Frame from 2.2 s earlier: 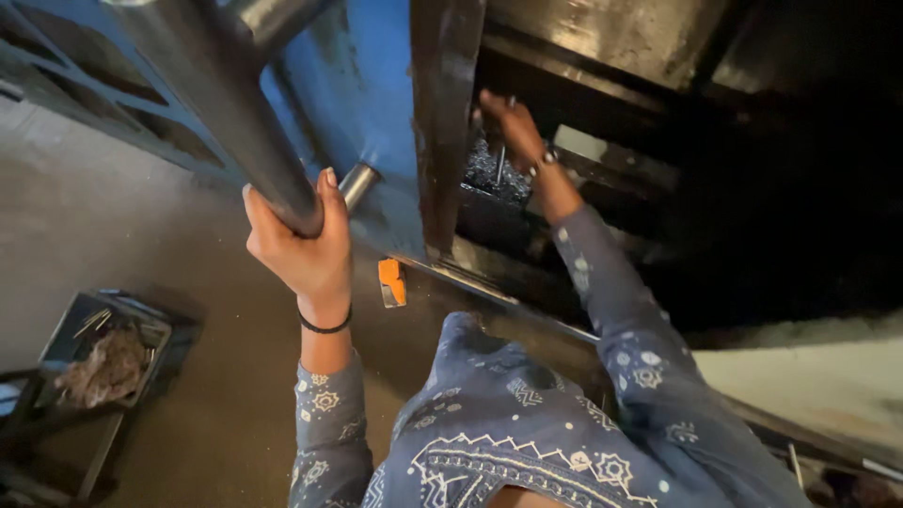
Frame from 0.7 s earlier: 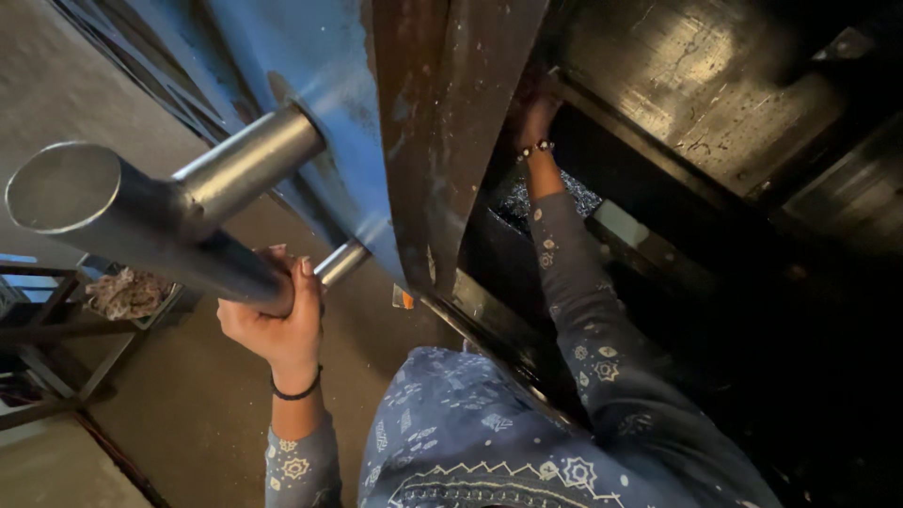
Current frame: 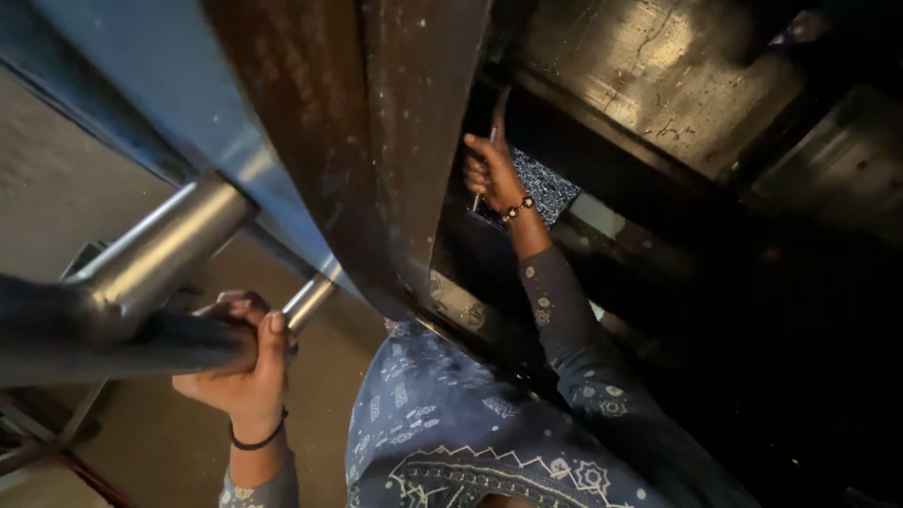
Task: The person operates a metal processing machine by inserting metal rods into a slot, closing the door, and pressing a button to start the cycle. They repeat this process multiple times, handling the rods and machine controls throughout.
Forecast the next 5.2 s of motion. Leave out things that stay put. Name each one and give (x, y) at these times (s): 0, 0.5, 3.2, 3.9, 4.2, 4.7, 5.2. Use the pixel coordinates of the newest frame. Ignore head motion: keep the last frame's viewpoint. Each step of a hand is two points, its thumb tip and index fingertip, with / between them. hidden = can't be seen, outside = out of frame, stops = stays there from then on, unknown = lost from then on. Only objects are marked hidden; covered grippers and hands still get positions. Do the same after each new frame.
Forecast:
blue sliding machine door with steel handle: (212, 148) (215, 143) (340, 296) (430, 319) (463, 339) (479, 361) (474, 359)
machined steel rod: (484, 169) (486, 173) hidden outside outside outside outside
left hand: (272, 304)/(253, 312) (271, 316)/(256, 338) (381, 381)/(370, 365) (391, 399)/(383, 386) (465, 401)/(459, 388) (504, 428)/(501, 414) (508, 424)/(507, 413)
right hand: (469, 139)/(491, 109) (468, 146)/(484, 155) outside outside outside outside outside

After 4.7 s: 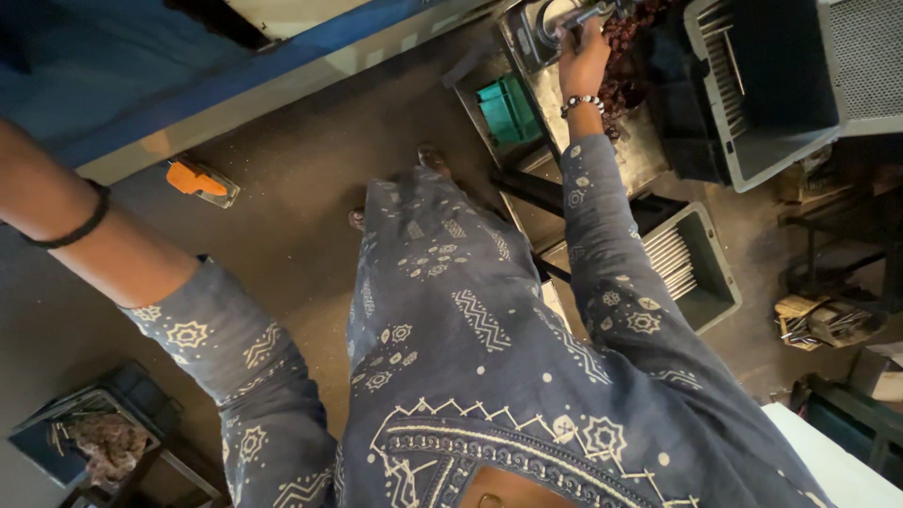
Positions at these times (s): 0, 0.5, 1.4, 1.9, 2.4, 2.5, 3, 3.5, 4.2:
blue sliding machine door with steel handle: (92, 71) (72, 72) (47, 63) outside stops
machined steel rod: (584, 16) (583, 6) outside (587, 144) (663, 110) (667, 120) (629, 139) hidden hidden
left hand: (21, 51)/(5, 45) outside outside (140, 53)/(118, 41) (611, 171)/(650, 142) (612, 172)/(659, 133) (554, 168)/(602, 137) (381, 210)/(384, 191) (185, 452)/(177, 452)
right hand: (555, 2)/outside outside outside (566, 131)/(576, 124) (662, 95)/(686, 85) (664, 105)/(682, 101) (627, 139)/(645, 122) (407, 151)/(407, 135) (147, 431)/(144, 426)

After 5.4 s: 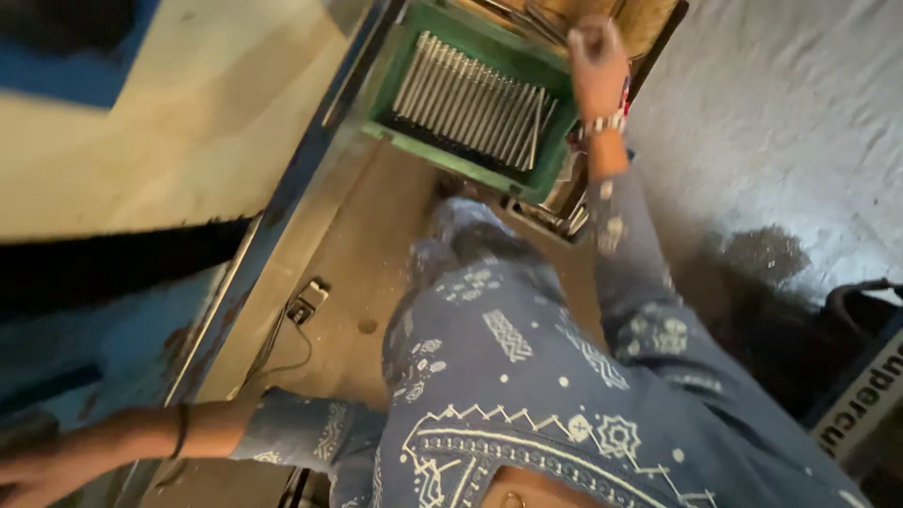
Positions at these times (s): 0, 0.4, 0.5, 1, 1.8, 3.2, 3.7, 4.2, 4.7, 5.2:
blue sliding machine door with red window grid: (78, 367) (66, 401) (64, 406) (51, 445) outside outside outside outside outside outside
dark steel rod: hidden hidden hidden (558, 25) (361, 210) (251, 295) (277, 333) (295, 284) (291, 278) (295, 268)
right hand: (571, 33)/(576, 29) (528, 71)/(542, 58) (525, 70)/(539, 49) (559, 8)/outside (347, 193)/(342, 195) (253, 300)/(239, 278) (293, 337)/(284, 325) (306, 286)/(303, 277) (303, 267)/(291, 271) (281, 251)/(287, 250)

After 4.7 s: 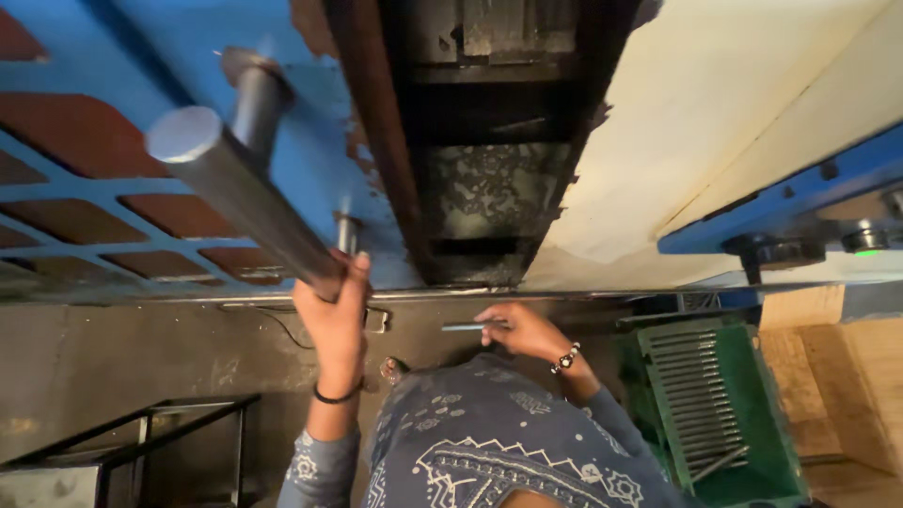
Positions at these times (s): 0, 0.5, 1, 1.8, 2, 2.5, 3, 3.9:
blue sliding machine door with red window grid: (162, 176) (253, 127) (279, 120) (317, 186) (315, 176) (287, 187) (291, 186) (277, 166)
dark steel rod: (473, 326) (496, 330) (549, 349) (569, 435) (528, 413) (360, 277) (345, 249) (325, 277)
left hand: (364, 257)/(351, 270) (459, 256)/(442, 255) (461, 230)/(443, 233) (487, 194)/(462, 191) (491, 178)/(465, 176) (487, 188)/(468, 183) (479, 195)/(468, 184) (483, 194)/(469, 179)
right hand: (490, 331)/(477, 323) (506, 314)/(504, 316) (540, 331)/(521, 346) (563, 413)/(524, 407) (550, 404)/(484, 393) (344, 211)/(334, 239) (318, 232)/(313, 257) (286, 278)/(299, 267)

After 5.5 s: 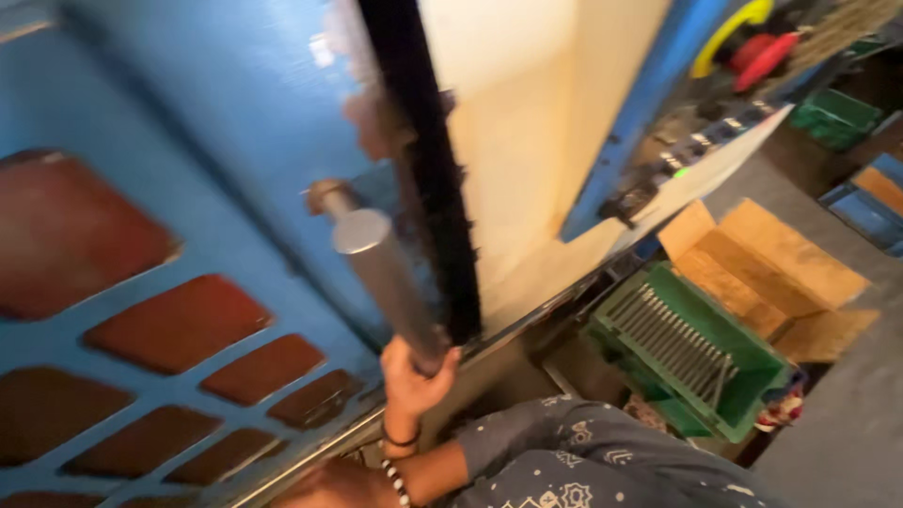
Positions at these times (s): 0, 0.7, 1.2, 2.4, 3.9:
blue sliding machine door with red window grid: (205, 296) (177, 344) (73, 408) outside outside
dark steel rod: hidden outside outside (196, 270) hidden
left hand: (455, 347)/(435, 333) (488, 321)/(458, 272) (359, 444)/(340, 397) outside outside

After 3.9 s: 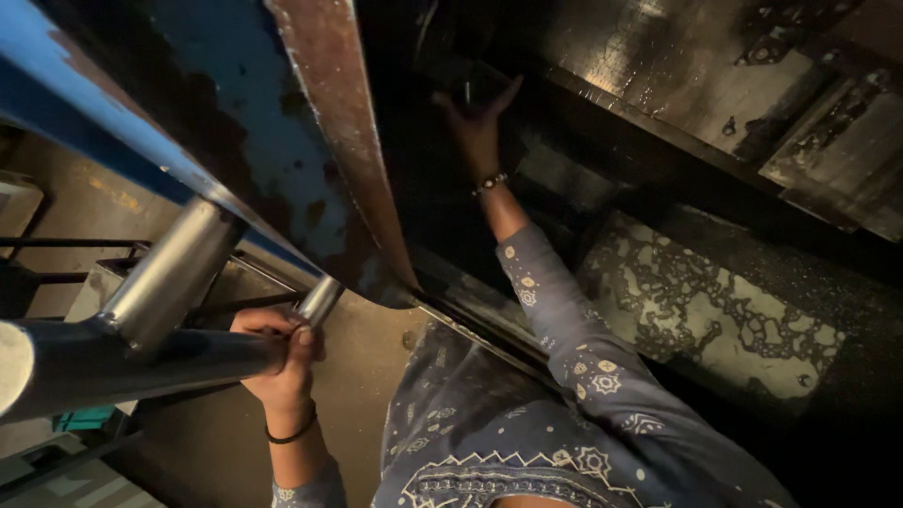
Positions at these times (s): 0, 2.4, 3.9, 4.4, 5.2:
machined steel rod: (467, 96) outside outside outside outside
right hand: (441, 102)/(524, 76) outside outside outside outside

